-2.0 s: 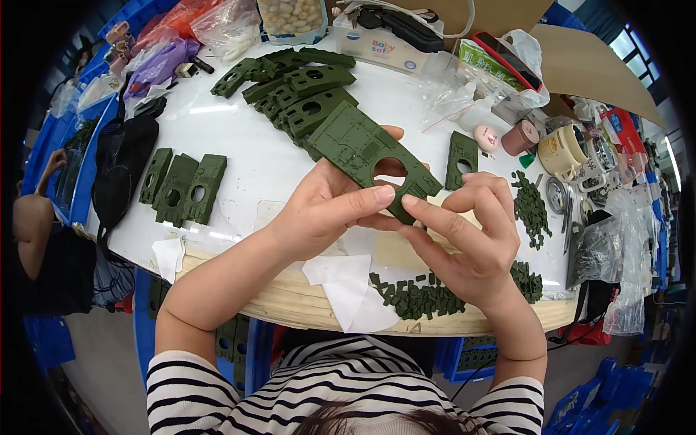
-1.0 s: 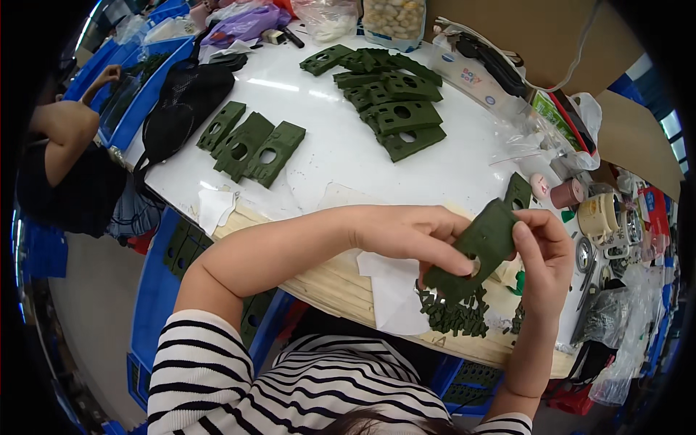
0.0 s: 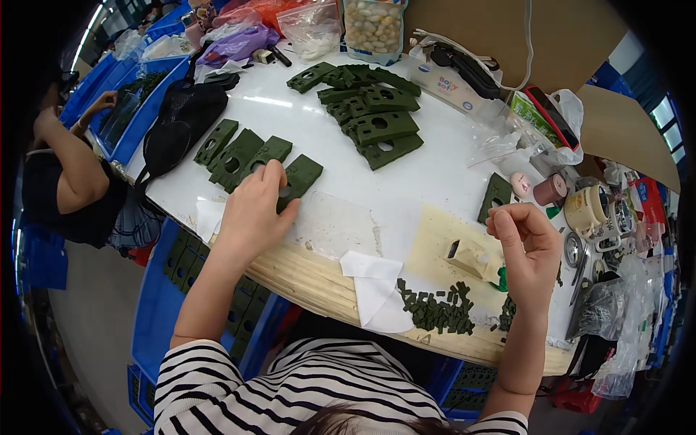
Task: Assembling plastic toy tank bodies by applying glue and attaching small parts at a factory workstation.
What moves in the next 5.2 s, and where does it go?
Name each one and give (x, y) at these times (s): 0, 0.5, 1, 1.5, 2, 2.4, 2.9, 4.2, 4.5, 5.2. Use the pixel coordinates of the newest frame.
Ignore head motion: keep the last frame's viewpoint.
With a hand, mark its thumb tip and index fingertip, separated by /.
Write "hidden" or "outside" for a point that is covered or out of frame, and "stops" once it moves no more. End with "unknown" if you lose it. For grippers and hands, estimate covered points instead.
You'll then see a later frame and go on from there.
green toy tank hull: (383, 99) (383, 99) (383, 98) (462, 220) (434, 253) (455, 236) (455, 220) (433, 200) (428, 201) (440, 224)
white and green glue bottle: (505, 274) (505, 274) (505, 274) (505, 274) (505, 274) (505, 274) (505, 274) (508, 266) (622, 275) (567, 235)
left hand: (292, 201)/(278, 183) (305, 194)/(290, 175) (382, 114)/(367, 90) (419, 226)/(421, 195) (443, 299)/(449, 220) (460, 287)/(470, 210) (460, 263)/(473, 202) (443, 229)/(444, 176) (442, 233)/(444, 178) (445, 264)/(456, 202)
right hand: (499, 216)/(495, 217) (505, 219)/(501, 223) (511, 212)/(507, 219) (477, 251)/(502, 200) (450, 291)/(471, 238) (464, 279)/(491, 225) (461, 259)/(490, 212) (526, 274)/(513, 258) (608, 274)/(625, 267) (571, 238)/(558, 221)

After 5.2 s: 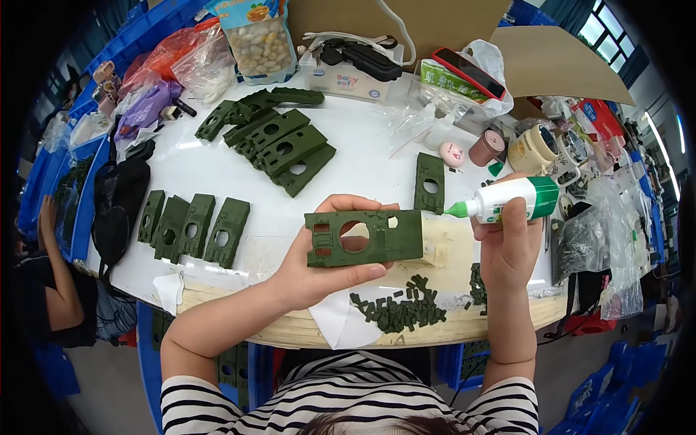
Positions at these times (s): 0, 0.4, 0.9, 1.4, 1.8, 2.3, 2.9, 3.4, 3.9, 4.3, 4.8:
white and green glue bottle: (509, 200) (462, 230) (454, 233) (454, 232) (454, 232) (454, 233) (473, 224) (456, 235) (455, 237) (452, 235) (463, 221)
left hand: (381, 275)/(375, 208) (376, 282)/(374, 225) (376, 283)/(374, 225) (378, 281)/(373, 223) (378, 282)/(374, 223) (378, 281)/(374, 223) (377, 276)/(374, 219) (378, 276)/(372, 219) (379, 277)/(375, 219) (377, 275)/(374, 218) (371, 270)/(371, 203)
right hand: (510, 207)/(494, 189) (450, 237)/(450, 206) (436, 240)/(444, 211) (431, 241)/(441, 211) (431, 240)/(441, 210) (433, 239)/(442, 211) (476, 227)/(461, 206) (433, 246)/(439, 214) (427, 249)/(432, 216) (427, 247)/(433, 214) (466, 220)/(449, 206)

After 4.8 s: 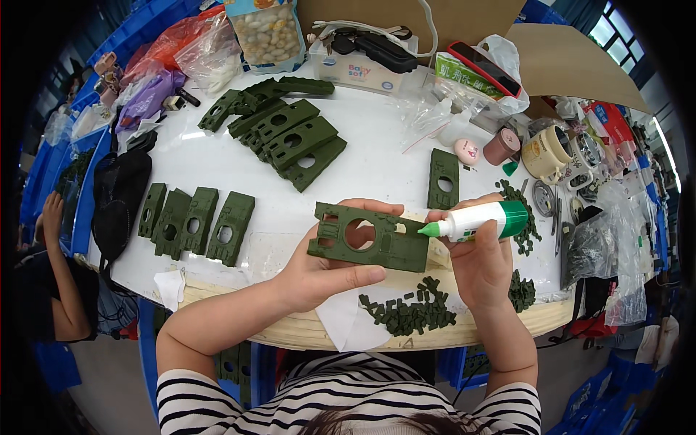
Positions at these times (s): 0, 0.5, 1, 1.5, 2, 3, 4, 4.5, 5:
green toy tank hull: (370, 237) (392, 270) (391, 285) stops
white and green glue bottle: (478, 222) (472, 240) (451, 244) (447, 249) (447, 249) (451, 249) (446, 253) (477, 234) (474, 239)
left hand: (384, 273)/(384, 201) (382, 290)/(408, 230) (376, 304)/(408, 250) (375, 304)/(408, 249) (376, 305)/(405, 248) (374, 306)/(406, 251) (377, 305)/(408, 251) (374, 303)/(410, 245) (377, 305)/(408, 243)
right hand: (485, 223)/(466, 207) (465, 257)/(458, 219) (432, 264)/(438, 225) (425, 267)/(429, 229) (423, 266)/(430, 227) (433, 268)/(439, 229) (423, 274)/(432, 234) (475, 239)/(464, 219) (464, 249)/(463, 222)

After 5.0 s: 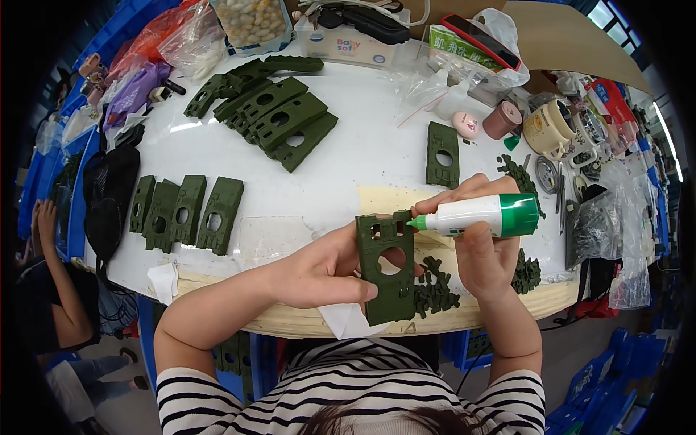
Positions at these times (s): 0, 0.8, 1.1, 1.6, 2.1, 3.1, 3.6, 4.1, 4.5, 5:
green toy tank hull: (387, 268) (387, 266) (386, 266) (386, 266) (387, 265) (349, 193) (339, 190) stops
white and green glue bottle: (478, 216) (475, 219) (474, 218) (476, 221) (474, 222) (503, 214) (506, 264) (407, 310) (387, 322) (379, 340)
white tissue: (348, 320) (348, 320) (348, 320) (348, 320) (348, 320) (348, 320) (348, 320) (346, 315) (338, 325) (324, 314)
left hand: (375, 290)/(406, 222) (373, 290)/(406, 223) (373, 289)/(406, 222) (376, 289)/(406, 215) (371, 285)/(406, 218) (344, 208)/(359, 175) (323, 198)/(316, 162) (318, 295)/(316, 286) (323, 306)/(328, 301) (304, 290)/(313, 287)
right hand: (468, 227)/(465, 197) (461, 229)/(461, 198) (466, 229)/(464, 197) (464, 233)/(462, 199) (457, 235)/(459, 200) (516, 226)/(495, 190) (504, 286)/(503, 231) (387, 330)/(399, 291) (360, 344)/(375, 302) (349, 349)/(365, 322)

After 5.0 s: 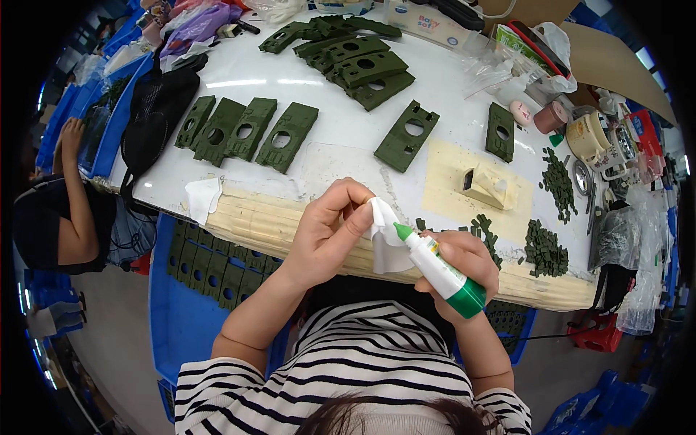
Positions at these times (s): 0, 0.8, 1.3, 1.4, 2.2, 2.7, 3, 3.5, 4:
green toy tank hull: (370, 67) (370, 67) (370, 67) (370, 67) (370, 67) (372, 67) (442, 115) (466, 133) (468, 155)
white and green glue bottle: (442, 272) (449, 274) (519, 229) (539, 234) (576, 236) (575, 241) (669, 281) (564, 147) (546, 158)
left hand: (373, 211)/(380, 212) (386, 221)/(381, 213) (366, 216)/(354, 203) (353, 170)/(340, 155) (415, 183)/(394, 154) (366, 84)/(361, 66) (432, 134)/(437, 76) (458, 163)/(466, 101) (452, 185)/(466, 125)
right hand: (404, 283)/(434, 247) (419, 281)/(451, 254) (541, 235)/(512, 215) (559, 242)/(535, 218) (582, 248)/(575, 224) (581, 253)/(575, 227) (660, 316)/(664, 283) (565, 153)/(552, 129) (539, 164)/(535, 140)

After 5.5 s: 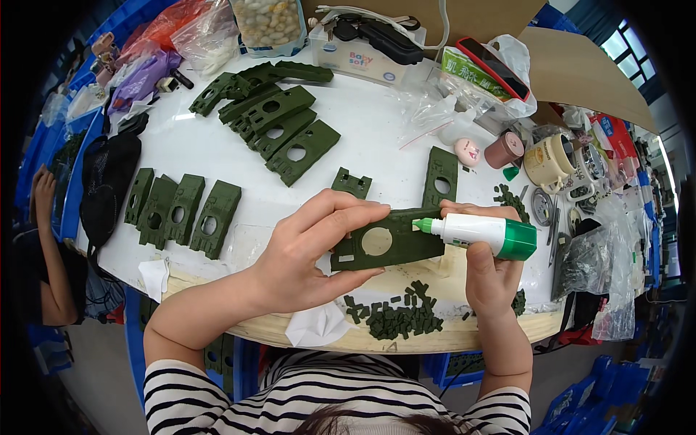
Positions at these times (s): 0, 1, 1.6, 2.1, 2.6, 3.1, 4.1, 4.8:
green toy tank hull: (387, 238) (387, 238) (388, 238) (388, 238) (387, 237) (386, 236) (391, 288) (390, 287)
white and green glue bottle: (481, 235) (481, 236) (487, 232) (480, 235) (480, 237) (500, 228) (465, 255) (463, 255)
left hand: (372, 264)/(387, 209) (373, 272)/(386, 209) (371, 274)/(385, 207) (371, 271)/(385, 208) (372, 265)/(387, 208) (371, 270)/(377, 197) (386, 281)/(409, 236) (388, 281)/(407, 236)
right hand: (465, 247)/(464, 213) (466, 249)/(459, 216) (480, 246)/(471, 213) (469, 248)/(465, 214) (469, 252)/(462, 216) (518, 244)/(486, 207) (462, 278)/(452, 225) (456, 278)/(450, 226)

